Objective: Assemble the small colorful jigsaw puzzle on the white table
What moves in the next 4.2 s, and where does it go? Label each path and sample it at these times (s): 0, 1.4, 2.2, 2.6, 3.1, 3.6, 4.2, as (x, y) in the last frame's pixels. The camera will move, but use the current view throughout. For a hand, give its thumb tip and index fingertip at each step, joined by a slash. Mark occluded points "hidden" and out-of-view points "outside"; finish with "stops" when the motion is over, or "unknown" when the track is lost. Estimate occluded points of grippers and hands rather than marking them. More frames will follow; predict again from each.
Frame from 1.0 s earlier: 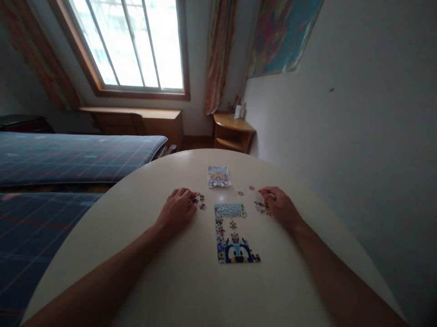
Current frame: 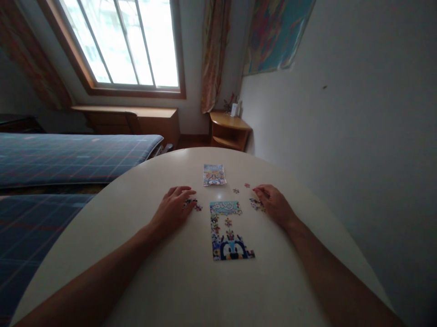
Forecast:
small multicolored jigsaw piece: (194, 203) (213, 214) (220, 219) (220, 219) (220, 219) (218, 223) (219, 224)
left hand: (194, 202)/(196, 198) (212, 214)/(209, 213) (216, 220)/(217, 219) (216, 221)/(216, 220) (216, 221)/(216, 219) (217, 226)/(215, 224) (215, 226)/(215, 223)
right hand: (256, 189)/(254, 191) (223, 215)/(217, 208) (224, 224)/(222, 219) (225, 224)/(222, 219) (224, 224)/(222, 219) (221, 222)/(221, 220) (221, 221)/(218, 222)

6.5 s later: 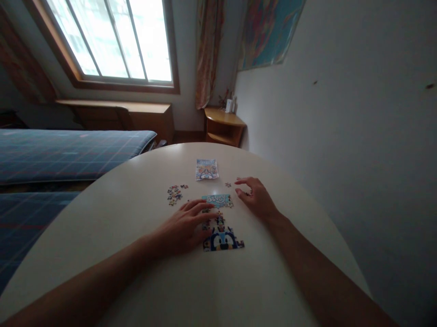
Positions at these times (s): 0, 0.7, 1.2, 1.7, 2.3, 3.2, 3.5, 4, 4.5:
left hand: (208, 231)/(220, 216) (208, 235)/(220, 219) (204, 225)/(215, 213) (210, 267)/(229, 249) (211, 254)/(225, 240) (174, 190)/(173, 189) (174, 190)/(174, 187) (174, 190)/(176, 190) (175, 190)/(170, 190)
right hand: (237, 190)/(234, 185) (227, 204)/(224, 194) (234, 193)/(230, 189) (226, 204)/(223, 199) (227, 203)/(225, 199) (244, 185)/(241, 182) stops

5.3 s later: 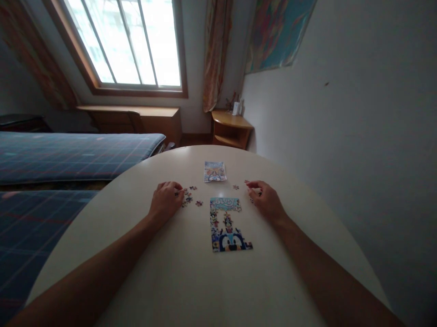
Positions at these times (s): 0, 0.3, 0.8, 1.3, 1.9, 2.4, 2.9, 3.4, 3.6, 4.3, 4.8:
small colorful jigsaw piece: hidden (184, 191) (184, 189) (214, 208) (228, 209) (228, 208) (225, 213) (226, 215) stops
left hand: (183, 191)/(181, 191) (183, 191)/(181, 191) (184, 189)/(184, 187) (212, 208)/(211, 208) (218, 250)/(235, 240) (217, 256)/(234, 242) (216, 255)/(233, 242) (216, 256)/(233, 242) (216, 256)/(232, 242) (217, 245)/(232, 221) (219, 246)/(232, 221)
right hand: (250, 190)/(247, 186) (250, 190)/(247, 186) (250, 190)/(247, 186) (221, 211)/(217, 204) (230, 208)/(228, 207) (229, 209)/(227, 208) (229, 214)/(222, 214) (230, 216)/(226, 218) (230, 216)/(226, 217) (233, 209)/(228, 209) (232, 213)/(228, 213)

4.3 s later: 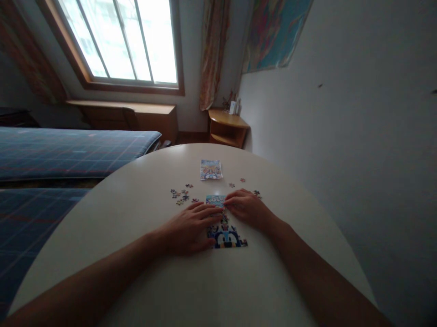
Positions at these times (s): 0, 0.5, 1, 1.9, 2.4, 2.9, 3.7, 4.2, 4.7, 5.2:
left hand: (212, 242)/(227, 217) (214, 242)/(227, 218) (213, 244)/(226, 219) (214, 243)/(228, 219) (215, 243)/(229, 225) (215, 248)/(228, 238) (204, 220)/(212, 201) (195, 204)/(199, 192) (191, 199)/(192, 188) (191, 199)/(192, 188)
right hand: (229, 206)/(223, 206) (228, 210)/(224, 210) (226, 211)/(223, 211) (227, 211)/(225, 212) (229, 213)/(224, 213) (229, 219)/(222, 211) (235, 220)/(232, 194) (243, 197)/(243, 185) (246, 192)/(249, 184) (246, 192)/(248, 184)

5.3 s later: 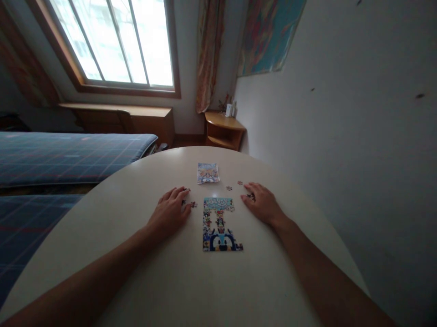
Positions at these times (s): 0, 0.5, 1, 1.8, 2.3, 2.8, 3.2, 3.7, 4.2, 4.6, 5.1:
small pale patterned jigsaw piece: (229, 188) (231, 190) (240, 203) (238, 220) (234, 220) (234, 220) (231, 219) (230, 223) stops
left hand: (188, 204)/(189, 192) (188, 204)/(189, 192) (188, 204)/(190, 192) (206, 243)/(224, 233) stops
right hand: (243, 196)/(243, 186) (238, 200)/(229, 192) (243, 205)/(238, 202) (239, 223)/(239, 219) (238, 223)/(233, 217) (236, 225)/(234, 224) (232, 221)/(230, 219) (234, 224)/(232, 224) (230, 223)/(228, 222) (226, 220)/(224, 222) (265, 196)/(262, 196)

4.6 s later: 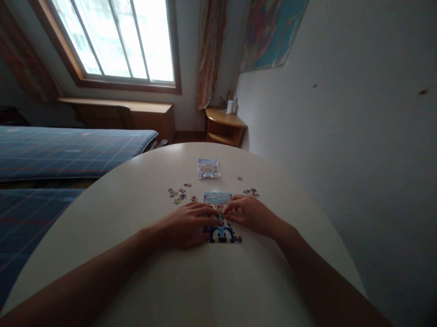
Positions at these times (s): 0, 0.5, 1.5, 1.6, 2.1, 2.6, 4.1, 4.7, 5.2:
small greenish jigsaw piece: hidden (256, 200) (249, 200) (243, 201) (216, 197) (210, 199) (216, 209) stops
left hand: (207, 236)/(224, 225) (206, 235)/(223, 225) (206, 236)/(223, 225) (206, 235)/(223, 225) (202, 208)/(207, 204) (203, 208)/(209, 203) (207, 217)/(218, 211) stops
right hand: (226, 214)/(224, 216) (264, 192)/(262, 191) (250, 205)/(249, 204) (245, 203)/(242, 202) (218, 202)/(215, 199) (214, 202)/(211, 202) (224, 218)/(217, 209) (220, 221)/(219, 207) (238, 195)/(239, 183)

